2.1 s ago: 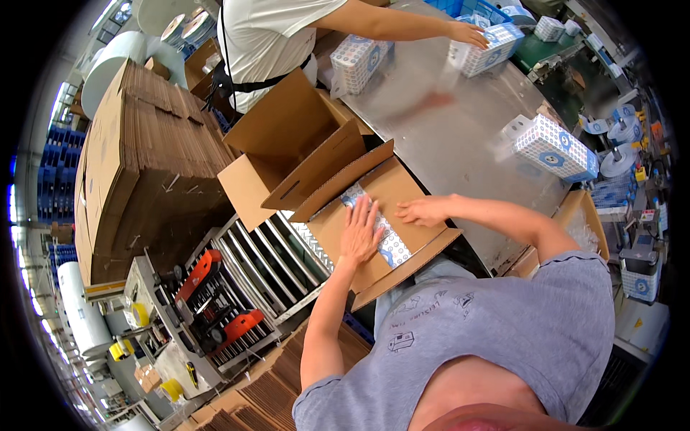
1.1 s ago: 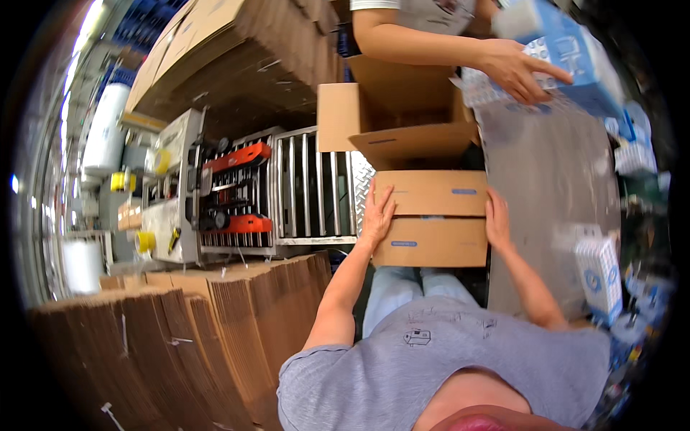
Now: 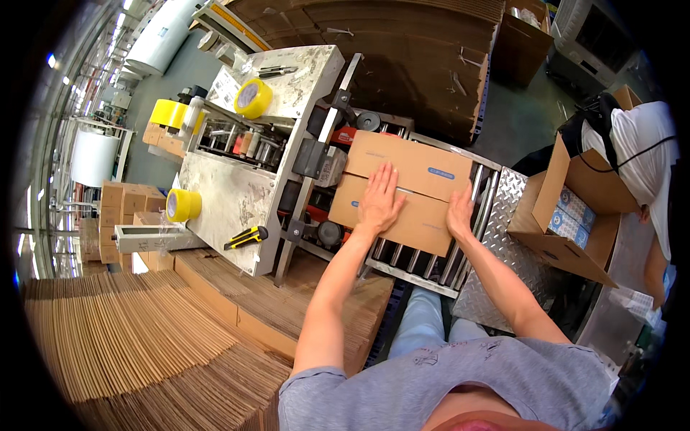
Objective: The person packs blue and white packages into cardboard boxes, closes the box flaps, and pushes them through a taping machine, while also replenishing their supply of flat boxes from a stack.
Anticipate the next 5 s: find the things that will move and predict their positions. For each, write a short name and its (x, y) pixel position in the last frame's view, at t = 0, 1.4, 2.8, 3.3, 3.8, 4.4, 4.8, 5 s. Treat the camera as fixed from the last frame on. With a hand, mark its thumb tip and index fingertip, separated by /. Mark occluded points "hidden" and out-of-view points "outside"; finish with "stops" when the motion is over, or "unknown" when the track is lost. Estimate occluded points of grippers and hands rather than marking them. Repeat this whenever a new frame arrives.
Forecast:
cardboard box: (401, 192) (326, 180) hidden hidden hidden hidden hidden hidden
cardboard box: hidden hidden hidden (560, 341) (573, 337) (561, 365) (550, 332) (516, 312)
right hand: (452, 194)/(469, 180) (462, 308)/(467, 307) (572, 388)/(609, 359) (584, 364)/(584, 360) (605, 356)/(606, 353) (582, 360)/(589, 352) (624, 334)/(617, 332) (566, 322)/(561, 320)

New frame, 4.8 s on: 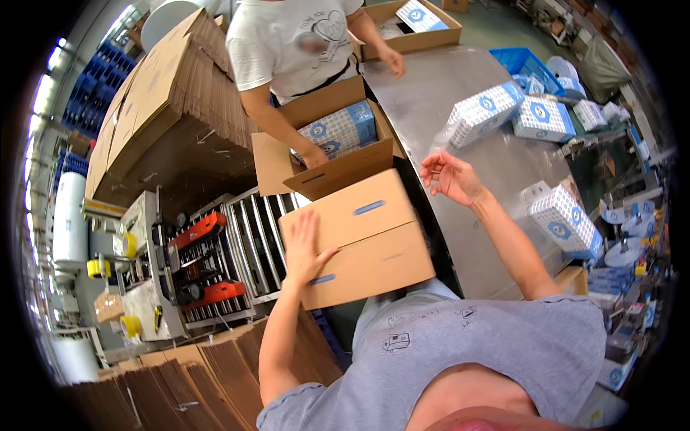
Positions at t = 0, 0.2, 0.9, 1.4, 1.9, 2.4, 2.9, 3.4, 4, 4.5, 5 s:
cardboard box: (358, 239) (331, 252) (352, 249) (385, 242) (395, 236) (402, 243) stops
blue and white package: (589, 114) (589, 114) (589, 114) (589, 114) (589, 114) (535, 118) (533, 151) (521, 120) (470, 171) (402, 261) (409, 272)
blue and white package: hidden hidden (586, 111) (586, 111) (586, 111) (586, 111) (586, 111) (544, 101) (505, 149) (490, 125) (407, 247)
left hand: (331, 249)/(310, 217) (257, 276)/(253, 263) (272, 276)/(288, 276) (332, 251)/(323, 237) (311, 261)/(308, 249) (375, 165)/(371, 150) (474, 154)/(461, 161) (476, 157)/(458, 116) (369, 222)/(360, 177) (377, 277)/(384, 256) (384, 281)/(379, 267)
right hand: (439, 159)/(423, 169) (408, 217)/(410, 220) (315, 294)/(327, 273) (338, 303)/(333, 268) (465, 209)/(465, 209) (498, 134)/(501, 123) (502, 188)/(512, 183) (530, 116)/(524, 92) (503, 145)/(510, 131) (499, 137)/(477, 124) (388, 253)/(377, 242)

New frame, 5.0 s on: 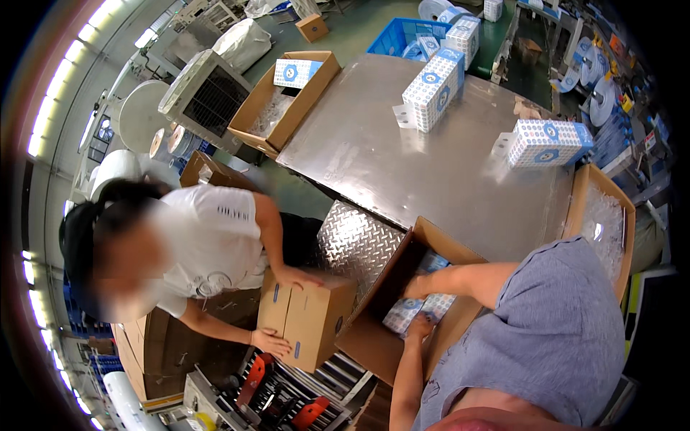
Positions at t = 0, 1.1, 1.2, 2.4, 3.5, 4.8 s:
blue and white package: (434, 307) (421, 278) (421, 278) hidden hidden hidden
blue and white package: (414, 295) (400, 272) (400, 272) hidden hidden hidden
blue and white package: (433, 88) (335, 210) (328, 208) (440, 326) (428, 315) (428, 315)
blue and white package: (463, 38) (384, 89) (383, 95) (371, 302) hidden (387, 296)
clear plastic hooks: hidden hidden hidden hidden (574, 237) (587, 193)
left hand: (425, 326)/(412, 320) (335, 221)/(317, 180) (327, 223)/(305, 183) (410, 324)/(397, 316) (573, 208)/(558, 197) (582, 191)/(565, 182)
right hand: (407, 308)/(391, 309) (387, 118)/(358, 104) (385, 126)/(356, 111) (379, 307)/(366, 325) (599, 244)/(598, 239) (580, 208)/(589, 196)

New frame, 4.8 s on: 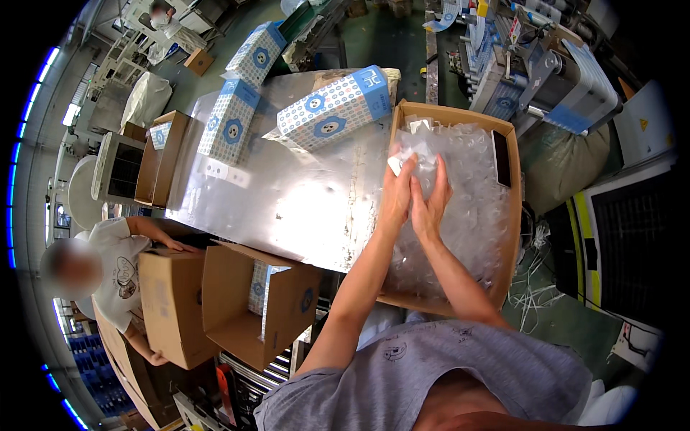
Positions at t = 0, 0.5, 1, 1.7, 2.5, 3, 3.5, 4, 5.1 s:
clear plastic hooks: (418, 159) (357, 143) (320, 170) stops
small bunch of clear plastic hooks: hidden hidden (296, 158) (219, 281) (258, 300) (270, 296) hidden hidden hidden
blue and white package: hidden hidden hidden (244, 67) (244, 67) (244, 67) (227, 154) (176, 178) (244, 301)
blue and white package: hidden hidden hidden hidden hidden (178, 91) (178, 91) (194, 123) (225, 297)
left hand: (411, 157)/(401, 147) (351, 146)/(345, 136) (293, 154)/(300, 150) (218, 278)/(221, 266) (245, 297)/(241, 289) (252, 297)/(250, 294) (214, 230)/(197, 225) (181, 207)/(157, 190) (254, 320)/(239, 308)
right hand: (412, 180)/(439, 159) (370, 150)/(379, 131) (381, 139)/(380, 131) (312, 155)/(311, 151) (277, 193)/(278, 186) (309, 193)/(302, 185) (233, 169)/(211, 164) (236, 132)/(216, 128) (251, 286)/(233, 298)

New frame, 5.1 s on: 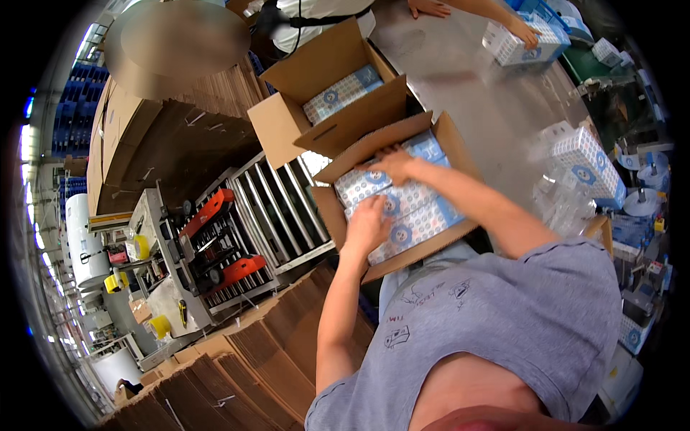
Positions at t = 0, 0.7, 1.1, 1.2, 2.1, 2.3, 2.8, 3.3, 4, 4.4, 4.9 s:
cardboard box: (397, 199) (397, 195) (402, 201) (403, 200) (319, 224) (262, 217) (211, 236) (203, 272) (203, 272) (203, 272) hidden
left hand: (384, 219)/(381, 194) (420, 210)/(418, 182) (417, 210)/(415, 186) (417, 239)/(416, 214) (280, 210)/(276, 196) (238, 207)/(222, 198) (220, 232)/(204, 227) (271, 251)/(275, 242) unknown
right hand: (394, 177)/(360, 166) (420, 144)/(414, 124) (439, 187)/(426, 174) (440, 184)/(427, 175) (383, 202)/(394, 189) (318, 194)/(330, 181) (242, 203)/(246, 186) (318, 220)/(326, 218) (350, 255)/(350, 250) (357, 295)/(354, 288) (315, 289)/(314, 285)

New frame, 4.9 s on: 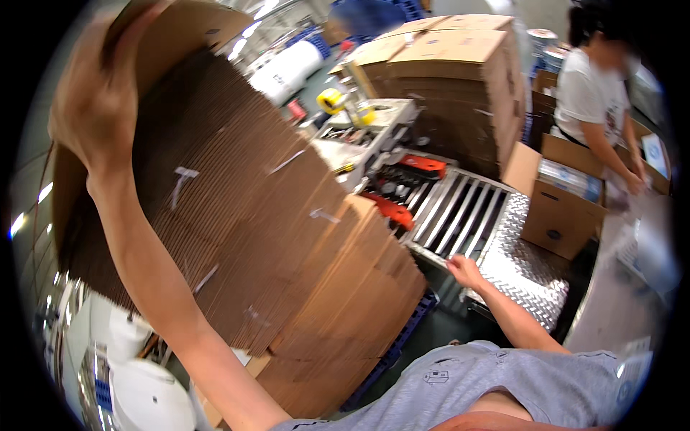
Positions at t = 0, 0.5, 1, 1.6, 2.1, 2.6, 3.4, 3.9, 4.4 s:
cardboard box: (162, 48) (514, 89) (531, 244) (542, 270) (546, 287) (502, 265) (546, 283) (527, 287) (527, 287)
left hand: (130, 30)/(129, 14) outside (516, 181)/(482, 181) (519, 263)/(528, 218) (533, 321)/(543, 286) (467, 214)/(463, 208) (512, 255)/(516, 249) (560, 185)/(560, 177) (626, 239)/(614, 239)
right hand: (448, 266)/(448, 264) (557, 217)/(564, 200) (574, 249)/(575, 261) (578, 279)/(580, 287) (572, 300)/(574, 288) (562, 288)/(561, 296) (532, 261)/(531, 275) (622, 305)/(618, 307) (625, 269)/(631, 275)

